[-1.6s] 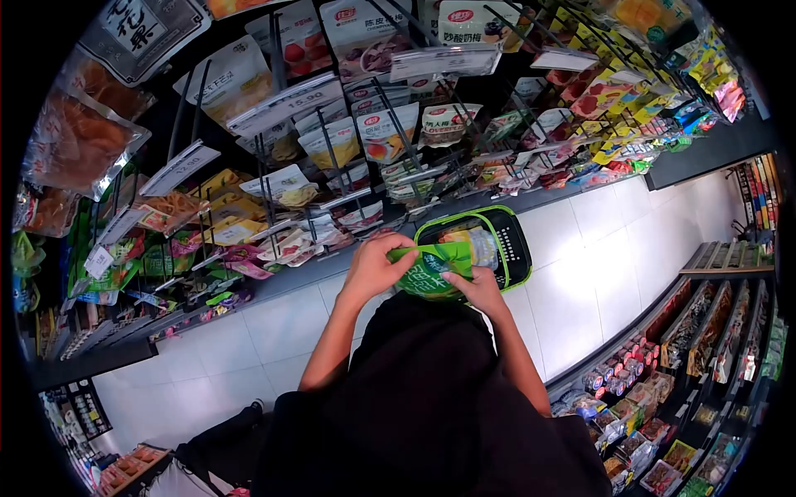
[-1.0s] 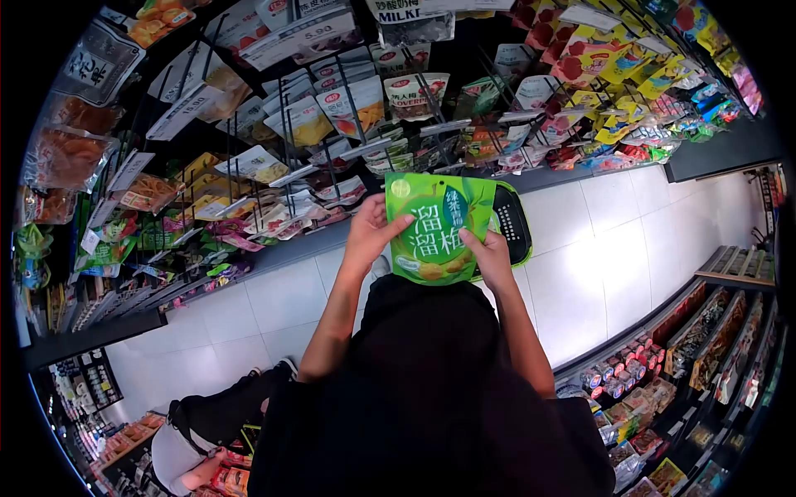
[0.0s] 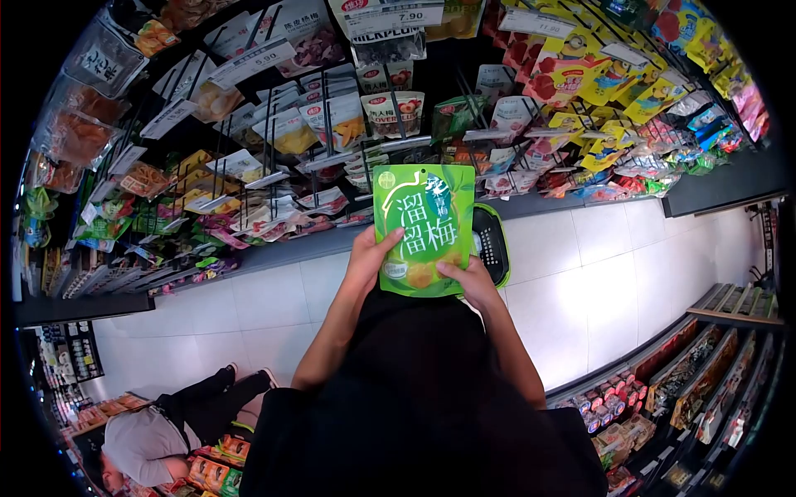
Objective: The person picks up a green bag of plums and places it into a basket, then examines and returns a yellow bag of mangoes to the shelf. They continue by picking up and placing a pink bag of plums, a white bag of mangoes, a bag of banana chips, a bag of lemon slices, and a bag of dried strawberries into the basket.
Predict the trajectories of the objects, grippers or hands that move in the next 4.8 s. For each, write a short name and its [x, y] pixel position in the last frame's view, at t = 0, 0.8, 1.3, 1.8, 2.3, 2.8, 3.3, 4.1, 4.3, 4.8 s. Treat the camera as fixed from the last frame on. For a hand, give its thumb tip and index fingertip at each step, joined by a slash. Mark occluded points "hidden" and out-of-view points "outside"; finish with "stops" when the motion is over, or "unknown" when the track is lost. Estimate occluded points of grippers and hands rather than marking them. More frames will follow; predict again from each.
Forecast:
green bag of plums: [423, 230] [433, 226] [443, 226] [416, 237] [307, 274] [236, 296] [198, 316] [156, 283] [150, 275] [153, 263]
left hand: [401, 231]/[404, 224] [410, 231]/[413, 224] [421, 229]/[423, 223] [385, 208]/[401, 213] [298, 246]/[311, 256] [211, 292]/[223, 285] [177, 308]/[178, 307] [138, 279]/[142, 282] [134, 270]/[137, 272] [144, 254]/[145, 258]
right hand: [441, 266]/[438, 256] [451, 262]/[450, 255] [459, 261]/[457, 257] [439, 285]/[435, 264] [334, 305]/[333, 282] [251, 315]/[256, 307] [211, 320]/[220, 317] [165, 283]/[173, 279] [158, 275]/[165, 270] [155, 255]/[160, 254]

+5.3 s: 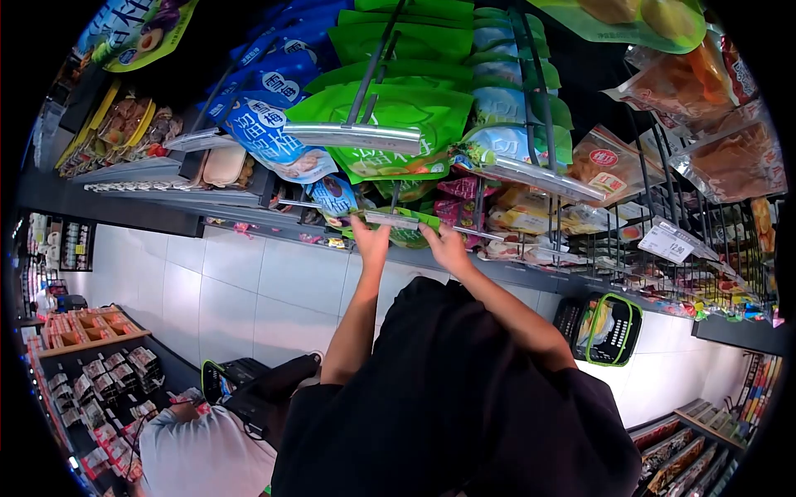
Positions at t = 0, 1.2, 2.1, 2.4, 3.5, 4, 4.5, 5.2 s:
green bag of plums: [398, 229] [414, 204] [414, 204] [414, 204] hidden hidden hidden hidden
yellow bag of dried fruit: [598, 321] [598, 321] [598, 321] [598, 321] [598, 321] [598, 321] [598, 321] [620, 326]
left hand: [392, 217]/[370, 207] [381, 193]/[374, 202] [496, 319]/[485, 323] [533, 316]/[523, 318] [618, 322]/[612, 322] [598, 336]/[596, 334] [600, 337]/[598, 336] [620, 330]/[618, 329]
right hand: [422, 226]/[423, 225] [481, 297]/[486, 295] [539, 380]/[534, 380] [538, 392]/[533, 391] [611, 389]/[607, 390] [605, 386]/[601, 386] [589, 381]/[586, 389] [602, 382]/[599, 388]

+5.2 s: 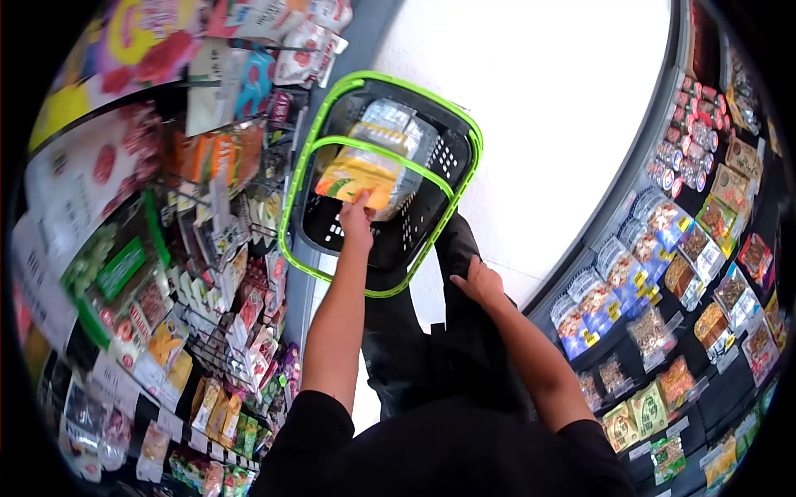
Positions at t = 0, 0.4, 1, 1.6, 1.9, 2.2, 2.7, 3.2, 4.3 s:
yellow bag of dried fruit: [361, 171] [371, 292] [359, 366] [318, 449] [316, 459] [316, 456] [309, 459] [292, 463] [285, 463]
left hand: [364, 191]/[363, 190] [371, 308]/[371, 297] [333, 432]/[314, 416] [334, 488]/[325, 476] outside/[328, 485] [349, 493]/[333, 480] [341, 495]/[325, 483] outside/[318, 487] outside/[311, 488]
right hand: [455, 279]/[476, 262] [420, 306]/[409, 264] [391, 403]/[388, 388] [361, 483]/[350, 468] [360, 490]/[349, 477] [360, 489]/[349, 477] [353, 494]/[340, 479] [340, 496]/[328, 484] outside/[324, 485]

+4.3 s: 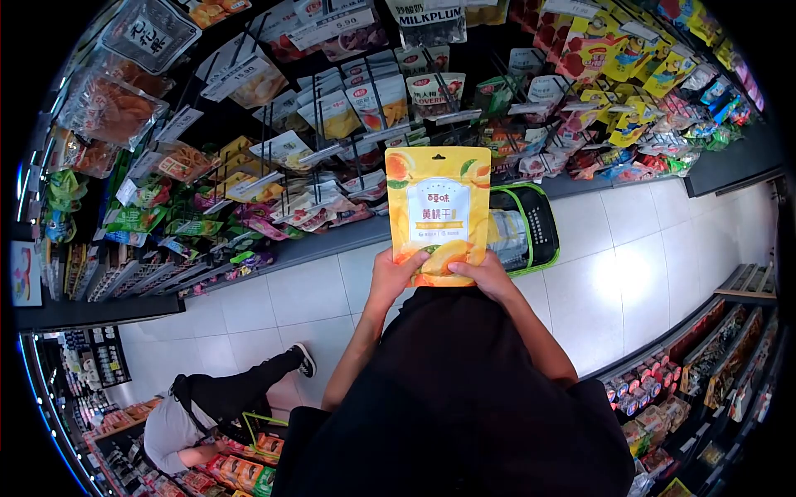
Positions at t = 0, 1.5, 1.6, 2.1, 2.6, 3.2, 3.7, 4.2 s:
yellow bag of dried fruit: [438, 216] [449, 225] [450, 226] [453, 227] [415, 209] [441, 211] [441, 196] [478, 195]
left hand: [425, 253]/[424, 247] [437, 265]/[436, 257] [439, 266]/[436, 258] [443, 265]/[435, 250] [458, 264]/[442, 230] [447, 254]/[442, 234] [454, 244]/[447, 227] [466, 242]/[455, 223]
right hand: [453, 266]/[449, 254] [466, 270]/[460, 258] [466, 271]/[462, 258] [469, 271]/[464, 260] [453, 279]/[449, 251] [477, 238]/[470, 228] [478, 230]/[488, 210] [488, 222]/[485, 214]

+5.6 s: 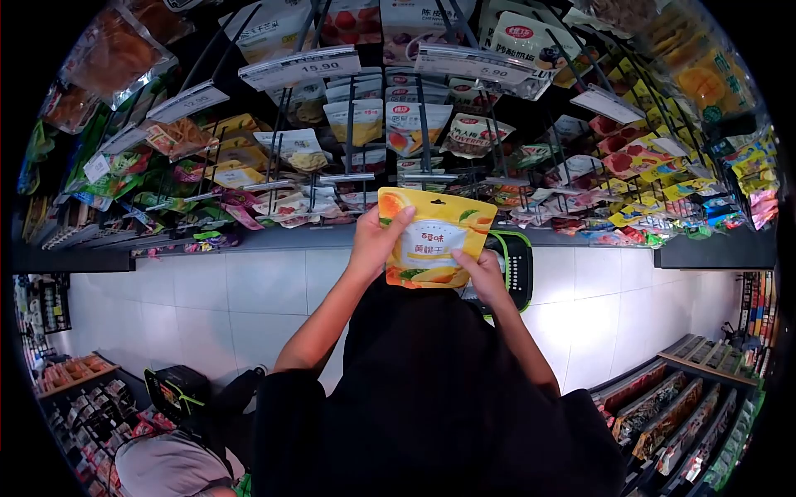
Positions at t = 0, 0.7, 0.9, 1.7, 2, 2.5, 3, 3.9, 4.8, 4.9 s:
yellow bag of dried fruit: [433, 239] [398, 232] [386, 228] [375, 240] [357, 260] [322, 252] [236, 222] [196, 196] [211, 184] [217, 184]
left hand: [410, 210]/[413, 207] [373, 219]/[378, 219] [363, 213]/[368, 214] [354, 231]/[358, 230] [344, 254]/[340, 249] [322, 242]/[308, 238] [247, 213]/[239, 216] [213, 194]/[202, 195] [213, 182]/[208, 181] [214, 183]/[209, 181]
right hand: [457, 253]/[450, 250] [435, 223]/[427, 226] [423, 216]/[415, 218] [410, 236]/[405, 238] [391, 252]/[387, 256] [360, 247]/[358, 248] [269, 213]/[279, 221] [222, 188]/[226, 193] [251, 204]/[259, 184] [258, 213]/[263, 198]

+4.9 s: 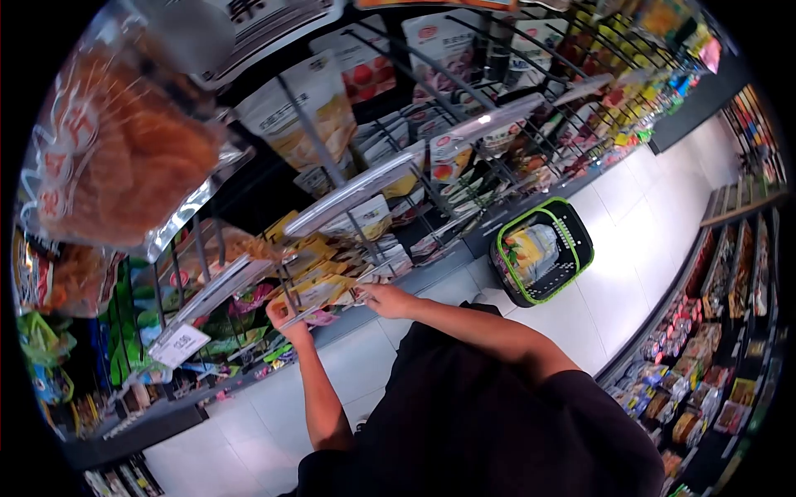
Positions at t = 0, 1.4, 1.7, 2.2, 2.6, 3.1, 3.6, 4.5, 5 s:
yellow bag of dried fruit: [525, 251] [525, 251] [525, 251] [530, 244] [554, 247] [585, 274] [574, 256] [539, 260] [504, 280]
left hand: [287, 297]/[281, 298] [516, 341]/[499, 339] [509, 347]/[491, 344] [511, 343]/[498, 342] [528, 310]/[511, 307] [589, 273]/[584, 264] [584, 258]/[579, 255] [550, 304]/[540, 279] [511, 329]/[500, 305]
right hand: [364, 301]/[358, 285] [544, 278]/[540, 279] [532, 262]/[529, 259] [546, 247]/[541, 246] [572, 245]/[567, 244] [618, 247]/[609, 250] [605, 274]/[594, 270] [563, 307]/[553, 292] [530, 326]/[522, 313]

